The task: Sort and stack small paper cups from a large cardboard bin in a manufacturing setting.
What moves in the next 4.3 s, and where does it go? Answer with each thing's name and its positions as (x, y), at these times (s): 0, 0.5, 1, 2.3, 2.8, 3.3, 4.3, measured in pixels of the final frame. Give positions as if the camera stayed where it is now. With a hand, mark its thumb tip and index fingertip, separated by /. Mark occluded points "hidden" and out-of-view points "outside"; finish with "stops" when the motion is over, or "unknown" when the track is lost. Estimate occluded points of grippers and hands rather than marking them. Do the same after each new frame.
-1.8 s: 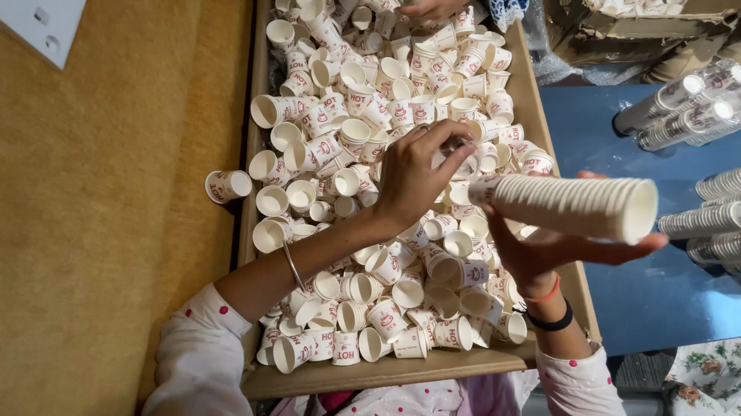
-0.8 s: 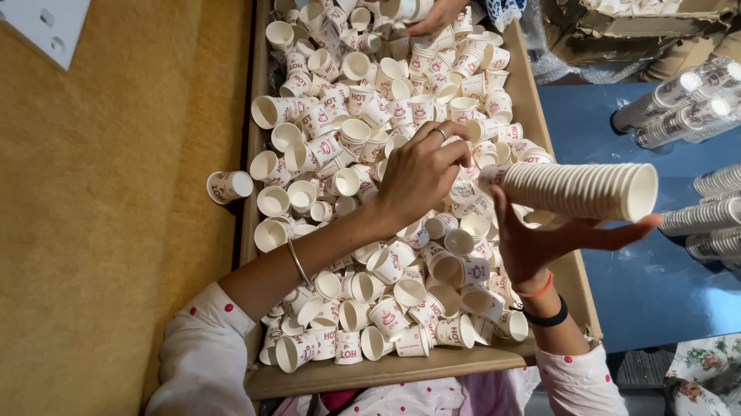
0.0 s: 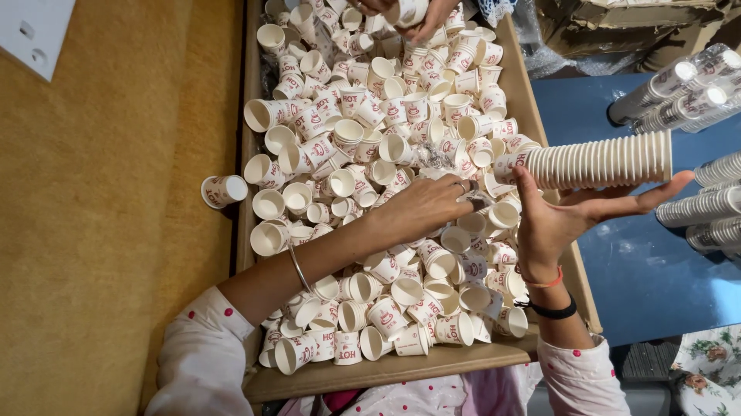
tall stack of paper cups: (588, 163) (573, 176) (539, 180) (462, 159) (469, 170) (486, 188) (459, 247)
clear plastic sleeve: (446, 156) (473, 173) (466, 175) (441, 129) (458, 156) (501, 182) (459, 247)
left hand: (447, 217)/(461, 209) (455, 170)/(469, 155) (449, 186)/(487, 148) (441, 176)/(500, 156) (466, 207)/(521, 192) (501, 209)/(515, 163) (482, 217)/(472, 205)
right hand: (520, 178)/(662, 198) (505, 192)/(645, 228) (487, 191)/(603, 201) (469, 202)/(470, 186) (472, 199)/(482, 169) (502, 194)/(512, 169) (489, 194)/(507, 177)

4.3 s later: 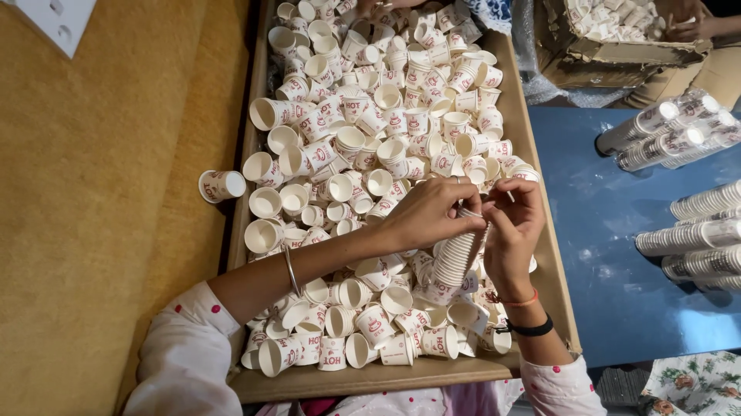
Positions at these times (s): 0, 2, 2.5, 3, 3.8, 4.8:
tall stack of paper cups: (456, 254) (452, 267) (453, 266) (462, 260) (512, 280) (504, 284)
clear plastic sleeve: (456, 254) (452, 267) (453, 266) (462, 260) (516, 289) (509, 291)
left hand: (481, 226)/(471, 214) (483, 239)/(474, 230) (483, 236)/(476, 225) (491, 232)/(483, 223) (484, 218)/(484, 230) (488, 220)/(485, 240)

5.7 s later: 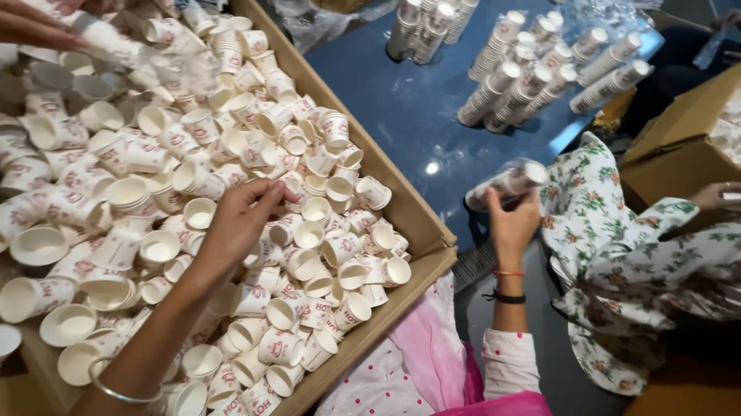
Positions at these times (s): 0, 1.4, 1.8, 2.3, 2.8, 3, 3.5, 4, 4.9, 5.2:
tall stack of paper cups: (507, 185) (479, 130) (468, 115) stops
stack of nested paper cups: hidden hidden hidden hidden hidden hidden hidden (197, 219) (202, 178) (192, 201)
clear plastic sleeve: (507, 185) (479, 130) (468, 115) stops
left hand: (281, 187)/(294, 201) (224, 236)/(215, 240) (147, 244)/(134, 243) (191, 240)/(150, 218) (189, 245)/(152, 225) (192, 244)/(155, 226) (199, 256)/(170, 240) (197, 234)/(152, 205) (222, 234)/(198, 190) (215, 210)/(195, 187)
right hand: (489, 188)/(510, 189) (478, 114)/(485, 101) (201, 199)/(201, 181) (202, 239)/(196, 211) (209, 236)/(199, 211) (196, 241)/(175, 228) (226, 252)/(177, 246) (207, 237)/(183, 203) (205, 189)/(200, 156) (203, 200)/(188, 178)

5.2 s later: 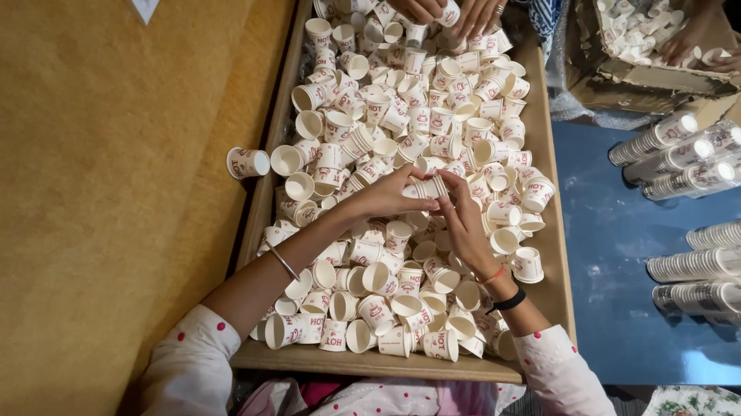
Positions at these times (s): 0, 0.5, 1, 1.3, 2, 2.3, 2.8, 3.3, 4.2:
stack of nested paper cups: (425, 188) (404, 198) (402, 191) (400, 188) (401, 192) (403, 192) (405, 186) (395, 184) (411, 187)
left hand: (433, 206)/(423, 178) (433, 181)/(426, 184) (423, 167)/(419, 175) (416, 155)/(418, 174) (414, 160)/(418, 182) (418, 160)/(422, 183) (423, 168)/(418, 178) (431, 193)/(417, 178) (434, 192)/(416, 174)
right hand: (443, 197)/(441, 174) (417, 214)/(425, 179) (428, 228)/(435, 180) (456, 199)/(462, 162) (415, 247)/(433, 219) (421, 242)/(426, 212) (451, 197)/(435, 202) (453, 198)/(443, 193) (444, 214)/(438, 196)

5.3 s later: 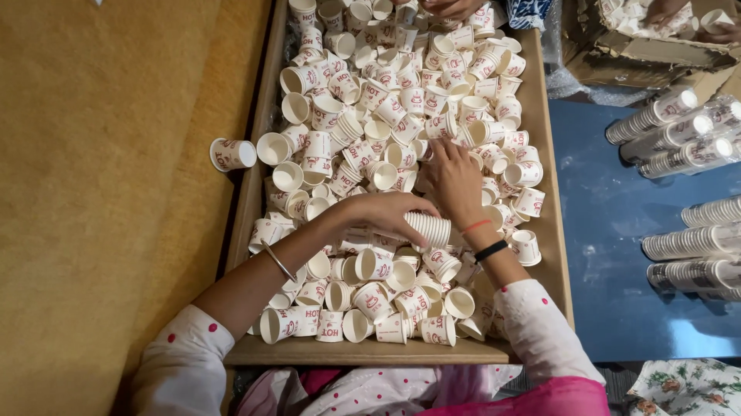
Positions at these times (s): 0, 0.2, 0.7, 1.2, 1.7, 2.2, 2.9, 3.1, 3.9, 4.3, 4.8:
stack of nested paper cups: (419, 228) (421, 234) (422, 212) (412, 198) (418, 192) (419, 191) (421, 192) (416, 179) (409, 182) (410, 186) (410, 177)
left hand: (424, 247)/(436, 216) (421, 255)/(439, 225) (440, 212)/(444, 201) (435, 183)/(434, 183) (441, 180)/(427, 164) (443, 180)/(436, 168) (442, 179)/(428, 163) (440, 166)/(432, 159) (430, 169)/(434, 172) (424, 161)/(428, 166) (417, 147)/(430, 160)
right hand: (428, 170)/(435, 140) (426, 178)/(419, 148) (454, 179)/(467, 148) (453, 197)/(449, 151) (502, 203)/(519, 169) (469, 212)/(476, 199) (540, 192)/(554, 188) (561, 197)/(574, 201) (414, 254)/(408, 206) (452, 234)/(451, 229) (460, 234)/(448, 225)

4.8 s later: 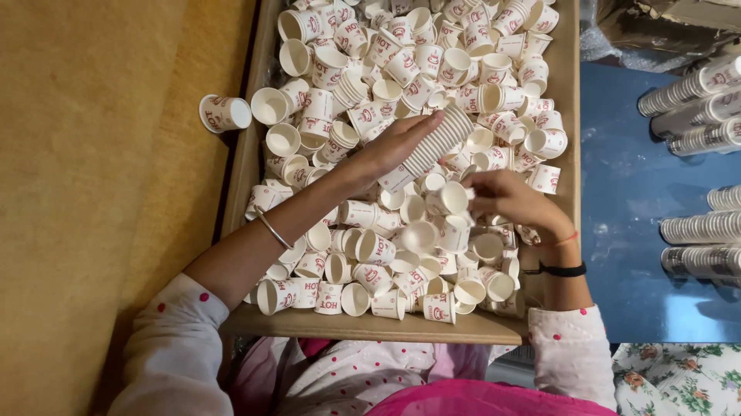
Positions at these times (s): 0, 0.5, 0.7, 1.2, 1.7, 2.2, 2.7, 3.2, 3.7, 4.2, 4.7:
stack of nested paper cups: (426, 149) (433, 159) (430, 161) (438, 161) (446, 144) (440, 137) (444, 137) (456, 135) (459, 133) (465, 137) (480, 145)
clear plastic sleeve: hidden hidden hidden hidden hidden hidden hidden hidden hidden (387, 158) (438, 131)
left hand: (438, 115)/(450, 130) (446, 138)/(450, 154) (447, 142)/(450, 155) (454, 155)/(443, 126) (425, 148)/(411, 127) (293, 148)/(277, 134) (354, 175)/(349, 156) (288, 122)/(283, 122) (315, 125)/(300, 120) (389, 100)/(370, 133) (418, 155)/(411, 136)
right hand: (476, 213)/(463, 203) (514, 137)/(504, 136) (481, 154)/(468, 151) (417, 199)/(486, 115) (421, 181)/(493, 112) (414, 178)/(489, 105) (417, 178)/(489, 105) (430, 173)/(508, 102) (433, 173)/(510, 104) (435, 173)/(519, 105) (442, 178)/(536, 108)

